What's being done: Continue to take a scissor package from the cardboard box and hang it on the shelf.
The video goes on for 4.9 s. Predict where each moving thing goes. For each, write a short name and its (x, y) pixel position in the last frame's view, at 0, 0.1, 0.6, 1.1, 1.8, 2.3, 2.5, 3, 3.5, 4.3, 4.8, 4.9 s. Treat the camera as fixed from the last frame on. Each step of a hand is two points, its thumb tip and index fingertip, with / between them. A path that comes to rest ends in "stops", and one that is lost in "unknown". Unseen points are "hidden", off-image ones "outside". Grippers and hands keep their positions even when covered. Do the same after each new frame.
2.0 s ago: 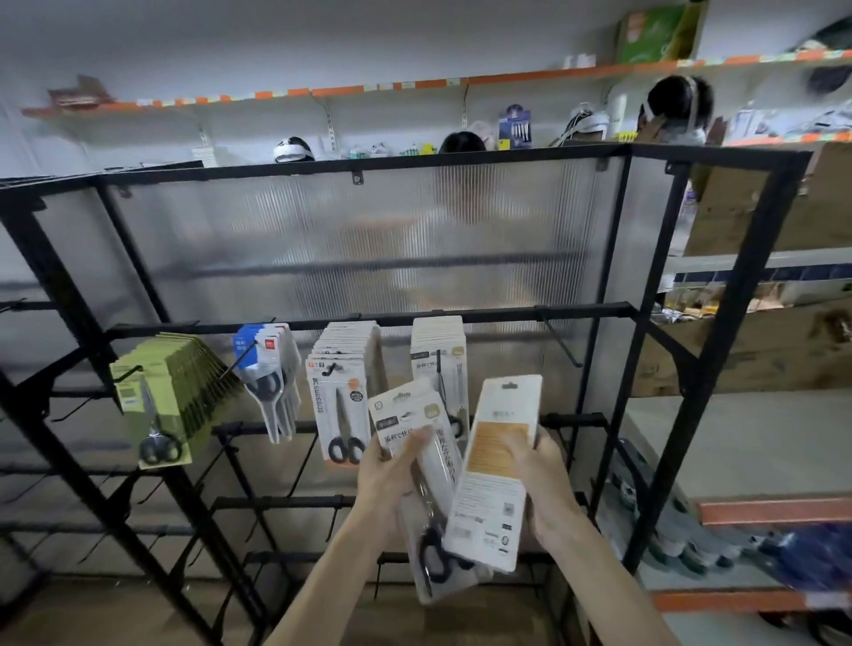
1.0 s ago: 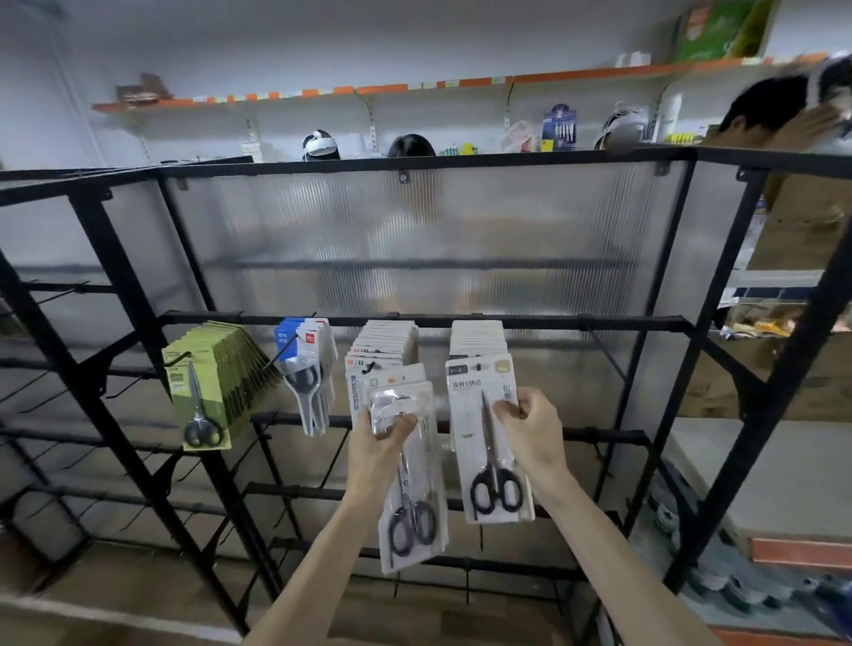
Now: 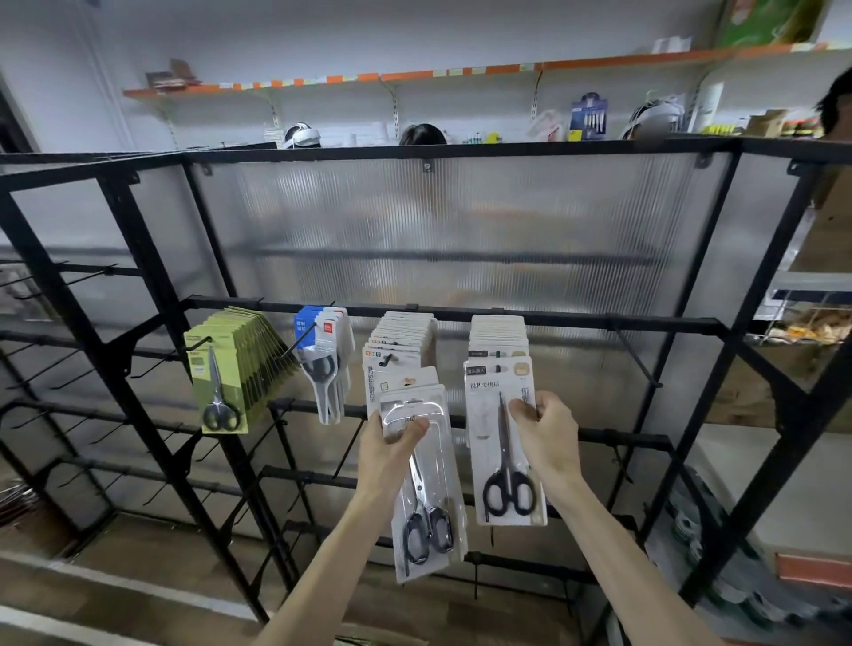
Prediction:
white-carded black scissors package: (505, 442) (508, 448) (501, 416) (512, 395) stops
white-carded black scissors package: hidden hidden hidden hidden hidden hidden hidden hidden hidden (549, 472) (494, 499) (490, 502)
stack of white scissors packages: (422, 477) (421, 476) (428, 477) (482, 485) (509, 489) (492, 485) (496, 481) (520, 481) (514, 483) (492, 477) (475, 492) (465, 494)
left hand: (427, 413)/(408, 400) (426, 413)/(408, 399) (433, 414)/(417, 401) (485, 421)/(471, 416) (483, 419)/(491, 426) (459, 407)/(474, 422) (461, 407)/(472, 419) (477, 416)/(504, 437) (478, 403)/(525, 432) (496, 434)/(508, 435) (515, 450)/(501, 438) (505, 456)/(498, 438)
right hand: (517, 401)/(517, 399) (518, 405)/(519, 403) (514, 380)/(516, 392) (484, 454)/(500, 442) (527, 446)/(536, 452) (517, 439)/(530, 437) (521, 438)/(531, 427) (544, 434)/(552, 435) (536, 426)/(541, 428) (536, 442)/(528, 434) (486, 444)/(482, 451) (485, 452)/(480, 451)

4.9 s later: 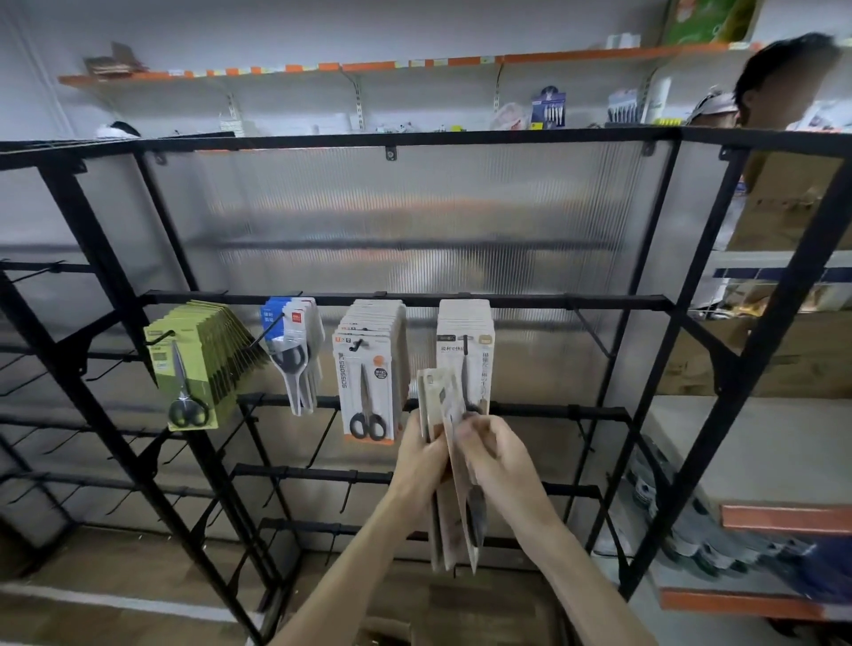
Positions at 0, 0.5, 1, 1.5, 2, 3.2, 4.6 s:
white-carded black scissors package: (461, 473) (475, 486) (476, 426) (465, 399) (468, 378) (468, 378) hidden
white-carded black scissors package: hidden hidden hidden hidden hidden (282, 519) (464, 414)
stack of white scissors packages: (437, 466) (421, 476) (398, 459) (400, 448) (431, 442) (268, 530) hidden
left hand: (473, 428)/(466, 412) (449, 428)/(436, 409) (409, 415)/(400, 400) (413, 403)/(402, 390) (443, 401)/(442, 390) (298, 464)/(318, 472) (388, 409)/(380, 399)
right hand: (453, 422)/(449, 424) (466, 425)/(477, 430) (479, 377)/(483, 391) (474, 362)/(482, 377) (420, 424)/(441, 400) (300, 480)/(309, 497) (473, 391)/(472, 414)

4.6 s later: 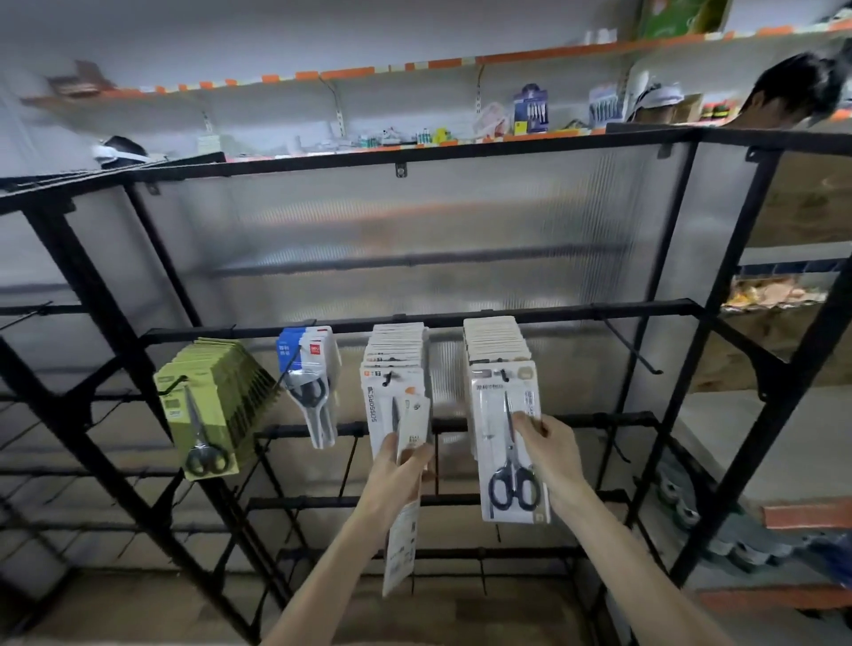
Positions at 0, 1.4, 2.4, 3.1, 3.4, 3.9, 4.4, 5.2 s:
white-carded black scissors package: (510, 444) (467, 390) hidden hidden hidden hidden hidden hidden
white-carded black scissors package: (406, 499) (454, 506) (513, 427) (497, 416) (497, 416) (497, 416) (497, 416) hidden
left hand: (431, 445)/(417, 434) (324, 504)/(327, 461) (386, 508)/(379, 475) outside/(267, 576) outside/(207, 558) (228, 622)/(260, 543) (280, 637)/(304, 585) outside
right hand: (514, 417)/(516, 442) (468, 479)/(459, 484) (528, 407)/(523, 428) (352, 624)/(373, 582) (296, 617)/(315, 554) (356, 597)/(337, 535) (361, 628)/(363, 587) outside

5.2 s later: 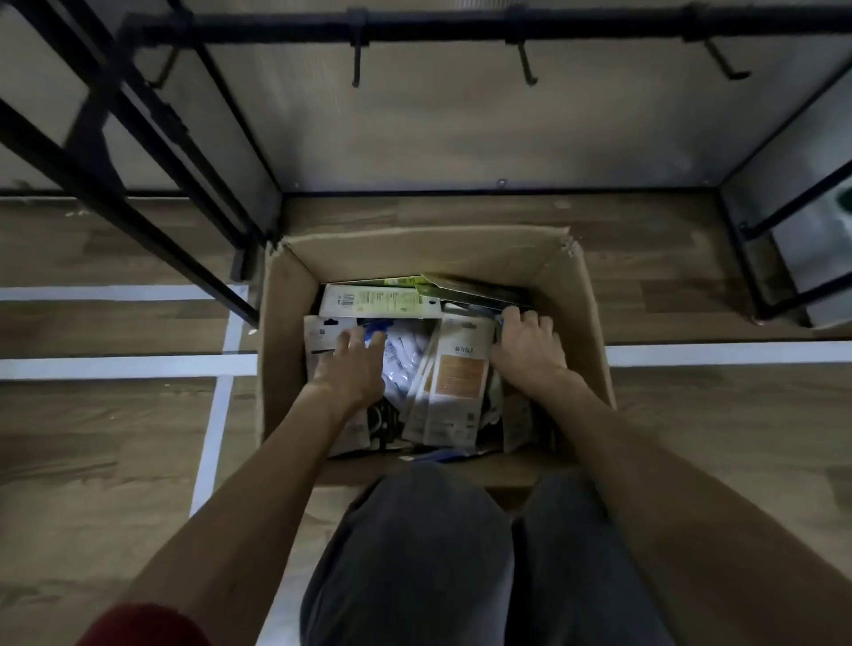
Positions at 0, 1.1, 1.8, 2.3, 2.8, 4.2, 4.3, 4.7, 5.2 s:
bunch of assorted scissors packages: hidden hidden hidden (443, 384) (443, 384) (437, 375) (439, 371) (440, 278) hidden
green-carded scissors package: (379, 302) (379, 302) hidden hidden hidden (455, 393) (456, 390) (499, 309) hidden
blue-and-white scissors package: hidden hidden hidden hidden hidden (427, 310) (428, 300) (429, 70) hidden
left hand: (376, 377)/(378, 334) (381, 355)/(323, 348) (381, 356)/(359, 352) (438, 370)/(400, 341) (412, 376)/(359, 359) (432, 368)/(428, 352) (430, 363)/(423, 341) (436, 238)/(436, 269) unknown
right hand: (497, 341)/(507, 318) (480, 359)/(499, 345) (506, 348)/(520, 336) (493, 359)/(507, 360) (469, 367)/(527, 345) (442, 356)/(455, 329) (447, 348)/(471, 322) (488, 224)/(480, 178) unknown

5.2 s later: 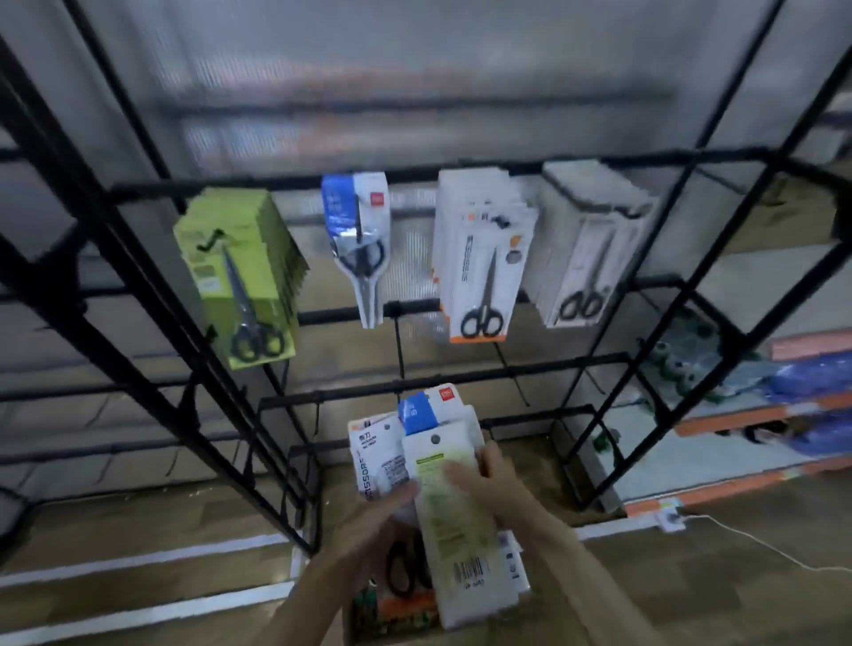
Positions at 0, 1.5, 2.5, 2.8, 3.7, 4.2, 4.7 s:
bunch of assorted scissors packages: (433, 503) (512, 416) (456, 383) (456, 409) (404, 436) (316, 510) (221, 506)
green-carded scissors package: (459, 523) (560, 398) (562, 312) (511, 398) (480, 386) (340, 394) (235, 334)
blue-and-white scissors package: (429, 409) (498, 291) (450, 362) (420, 322) (410, 405) (300, 488) (207, 494)
white-carded black scissors package: hidden hidden (522, 416) (522, 429) (521, 469) (403, 505) (284, 502)
left hand: (422, 491)/(427, 485) (493, 406)/(484, 401) (424, 367)/(426, 367) (427, 384)/(436, 380) (384, 407)/(392, 412) (277, 497)/(281, 494) (165, 495)/(177, 499)
right hand: (442, 471)/(459, 462) (552, 315)/(552, 344) (579, 208)/(598, 223) (402, 397)/(441, 362) (483, 325)/(480, 329) (334, 335)/(336, 334) (224, 284)/(227, 277)

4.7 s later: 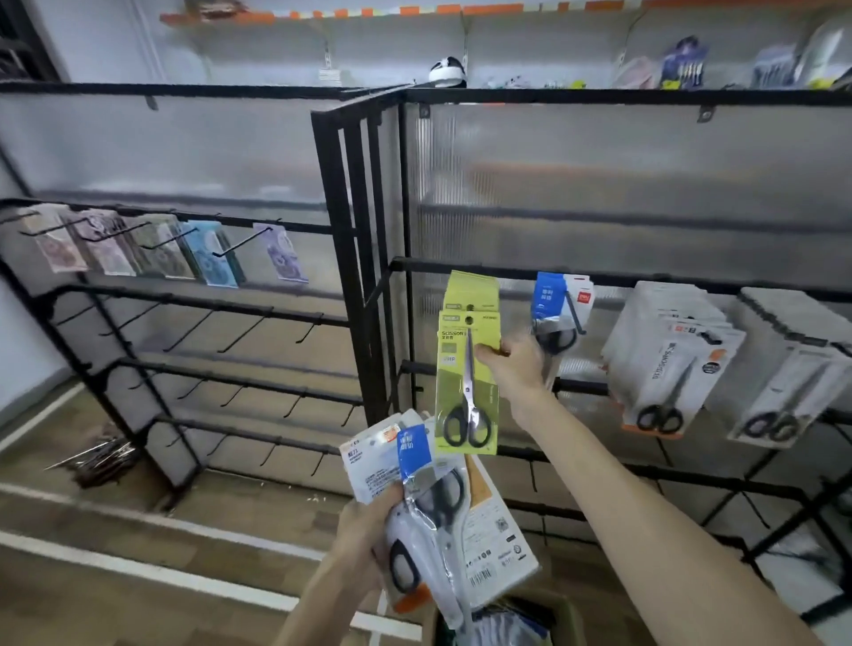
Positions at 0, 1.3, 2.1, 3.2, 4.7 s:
bunch of assorted scissors packages: (437, 513) (489, 539) (534, 492) (515, 509) (752, 557)
green-carded scissors package: (467, 382) (468, 358) stops
blue-and-white scissors package: (437, 499) (563, 514) (575, 393) (553, 334) (553, 334)
white-carded black scissors package: (490, 526) (539, 558) (574, 504) (569, 519) outside
left hand: (410, 491)/(410, 497) (473, 503)/(471, 507) (519, 469)/(515, 465) (512, 480)/(504, 476) (740, 530)/(726, 528)
right hand: (479, 346)/(476, 341) (613, 462)/(615, 486) (599, 335)/(595, 332) (539, 442)/(557, 440) outside

